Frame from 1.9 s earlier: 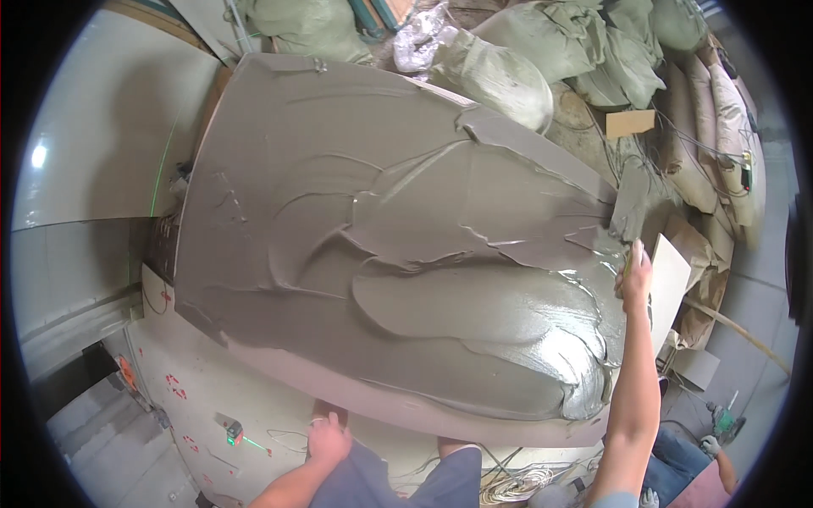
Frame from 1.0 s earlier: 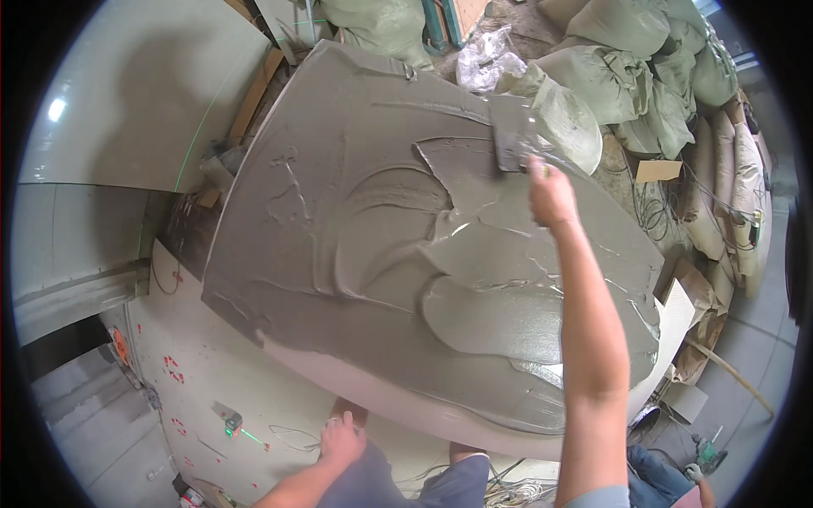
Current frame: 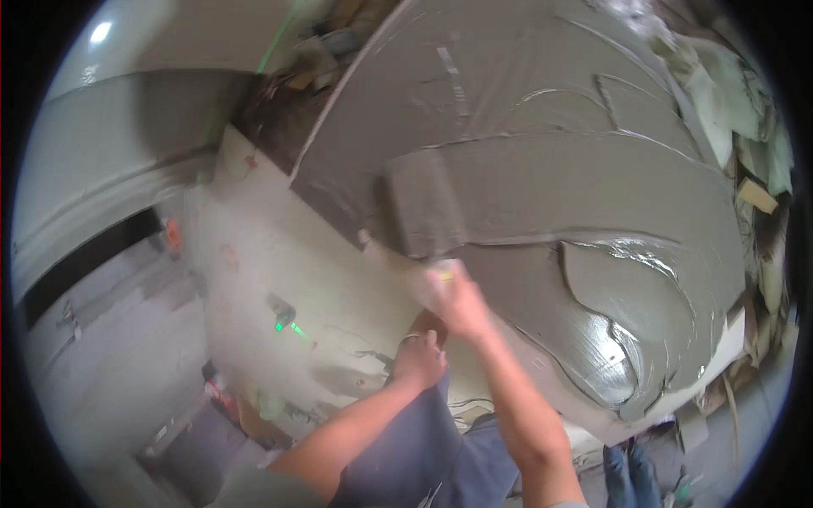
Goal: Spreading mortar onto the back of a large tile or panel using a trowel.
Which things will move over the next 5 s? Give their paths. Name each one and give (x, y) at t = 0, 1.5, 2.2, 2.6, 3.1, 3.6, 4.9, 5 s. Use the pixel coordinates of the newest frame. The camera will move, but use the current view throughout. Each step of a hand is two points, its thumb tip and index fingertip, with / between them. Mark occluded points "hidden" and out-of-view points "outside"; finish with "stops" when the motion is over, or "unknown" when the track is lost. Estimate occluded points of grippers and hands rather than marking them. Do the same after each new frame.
steel trowel with yellow-green handle: (428, 218) (682, 370) (714, 361) (716, 378) (713, 365) (684, 348) (742, 333) (741, 351)
left hand: (437, 351)/(426, 339) (445, 374)/(436, 355) (451, 380)/(441, 362) (458, 379)/(449, 362) (450, 381)/(440, 366) (450, 379)/(438, 360) (447, 386)/(438, 373) (446, 387)/(437, 374)
right hand: (430, 274)/(441, 277) (676, 389)/(665, 393) (706, 377)/(698, 380) (707, 388)/(700, 393) (705, 387)/(697, 383) (677, 374)/(668, 373) (739, 343)/(732, 344) (735, 360)/(728, 360)

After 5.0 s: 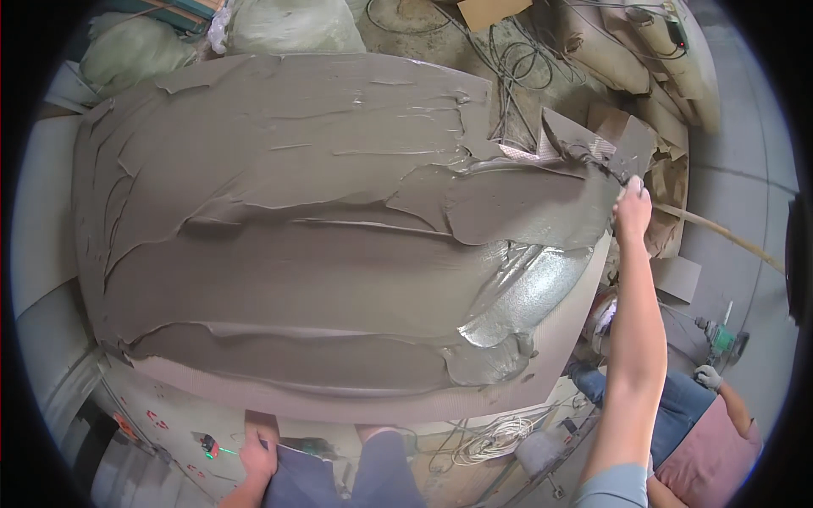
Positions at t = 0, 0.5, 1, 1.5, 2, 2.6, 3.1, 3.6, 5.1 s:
steel trowel with yellow-green handle: (633, 159) (578, 190) (560, 239) (601, 198) (619, 228) (594, 130) (571, 269) (435, 333) (527, 439)
left hand: (270, 443)/(256, 434) (266, 442)/(252, 433) (261, 441)/(247, 430) (265, 440)/(249, 431) (267, 439)/(251, 429) (270, 439)/(257, 429) (260, 433)/(243, 422) (225, 417)/(210, 403) (247, 418)/(237, 421)
right hand: (633, 176)/(625, 187) (595, 216)/(585, 224) (561, 286)/(569, 283) (615, 221)/(604, 234) (626, 251)/(616, 258) (608, 147)/(598, 155) (560, 301)/(552, 305) (427, 382)/(437, 387) (503, 452)/(500, 455)

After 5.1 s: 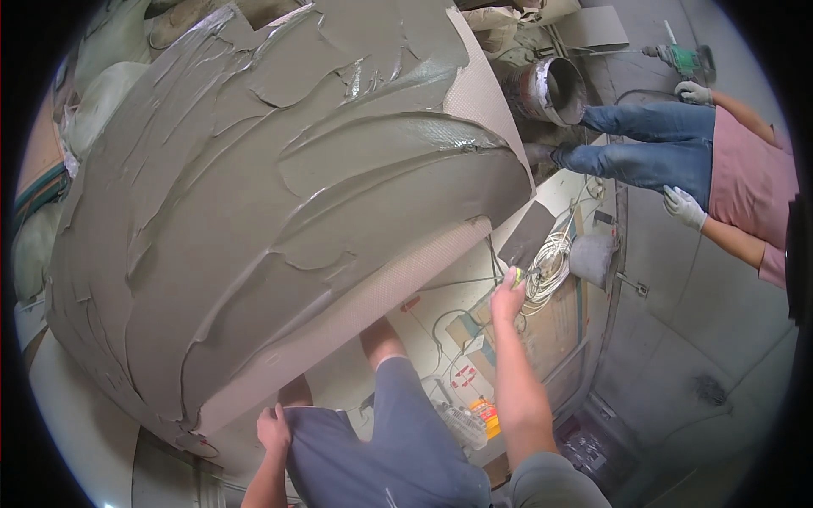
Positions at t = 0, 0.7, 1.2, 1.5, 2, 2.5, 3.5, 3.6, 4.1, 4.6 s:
steel trowel with yellow-green handle: (525, 243) (485, 256) (430, 238) (439, 258) (446, 294) (416, 259) (439, 256) (446, 268) (451, 264) (480, 219)
left hand: (278, 405)/(277, 416) (258, 411)/(257, 422) (251, 416)/(249, 426) (256, 416)/(256, 427) (259, 415)/(259, 427) (260, 413)/(262, 427) (254, 414)/(255, 427) stops
right hand: (510, 269)/(513, 275) (493, 286)/(478, 297) (415, 266)/(417, 263) (401, 280)/(404, 272) (402, 309)/(414, 302) (439, 246)/(437, 241) (449, 273)/(432, 282) (450, 280)/(435, 289) (442, 300)/(444, 304) (486, 248)/(472, 260)

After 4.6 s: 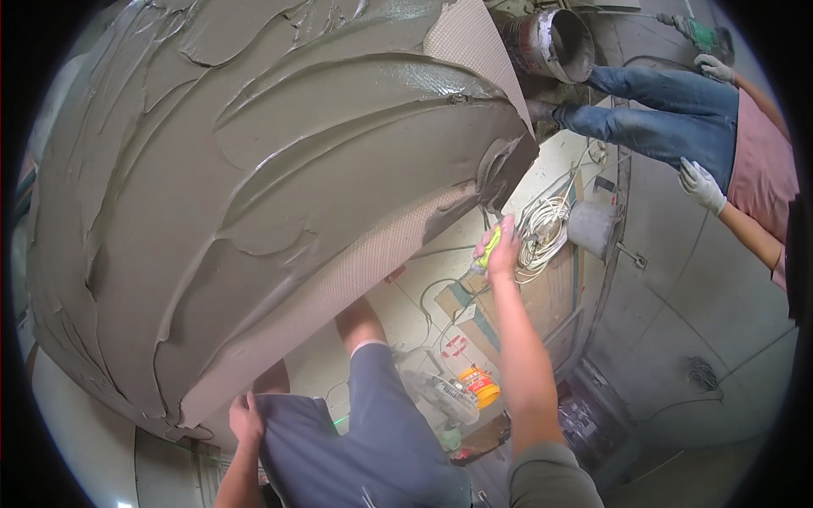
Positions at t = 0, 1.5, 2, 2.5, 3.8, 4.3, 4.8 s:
steel trowel with yellow-green handle: (506, 184) (477, 118) (489, 176) (435, 65) (465, 178) outside outside
left hand: (249, 393)/(249, 403) (248, 395)/(249, 407) (249, 394)/(250, 403) (246, 394)/(246, 404) (258, 393)/(257, 403) (265, 390)/(263, 400) (273, 391)/(270, 400)
right hand: (511, 219)/(494, 231) (476, 156)/(492, 166) (493, 204)/(472, 214) (428, 91)/(408, 108) (469, 195)/(455, 205) (408, 2)/(382, 16) outside

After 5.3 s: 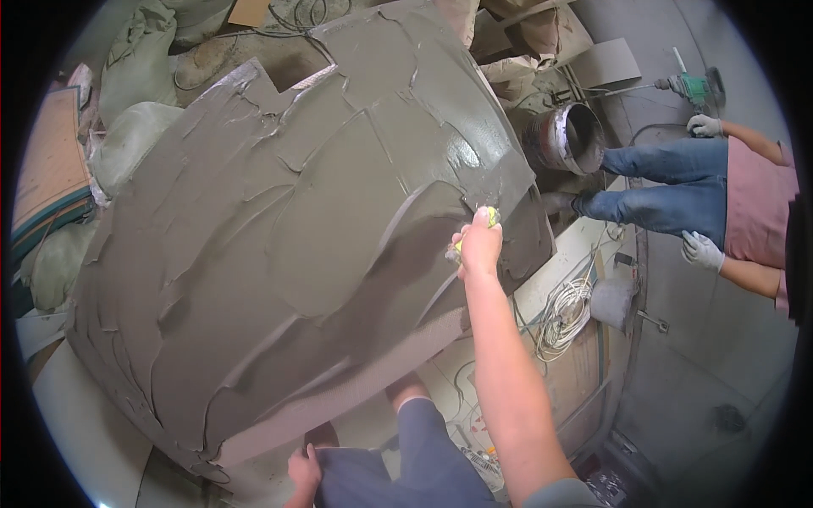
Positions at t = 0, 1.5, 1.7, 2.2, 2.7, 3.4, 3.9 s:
steel trowel with yellow-green handle: (503, 190) (496, 237) (412, 297) (363, 279) (221, 245) (180, 259) (327, 132)
left hand: (310, 446)/(306, 454) (307, 445)/(305, 456) (311, 448)/(307, 455) (316, 453)/(315, 458) stops
right hand: (483, 207)/(474, 218) (521, 275)/(513, 291) (431, 339)/(440, 336) (396, 319)/(420, 312) (244, 266)/(276, 265) (204, 299)/(223, 285) (335, 173)/(364, 171)

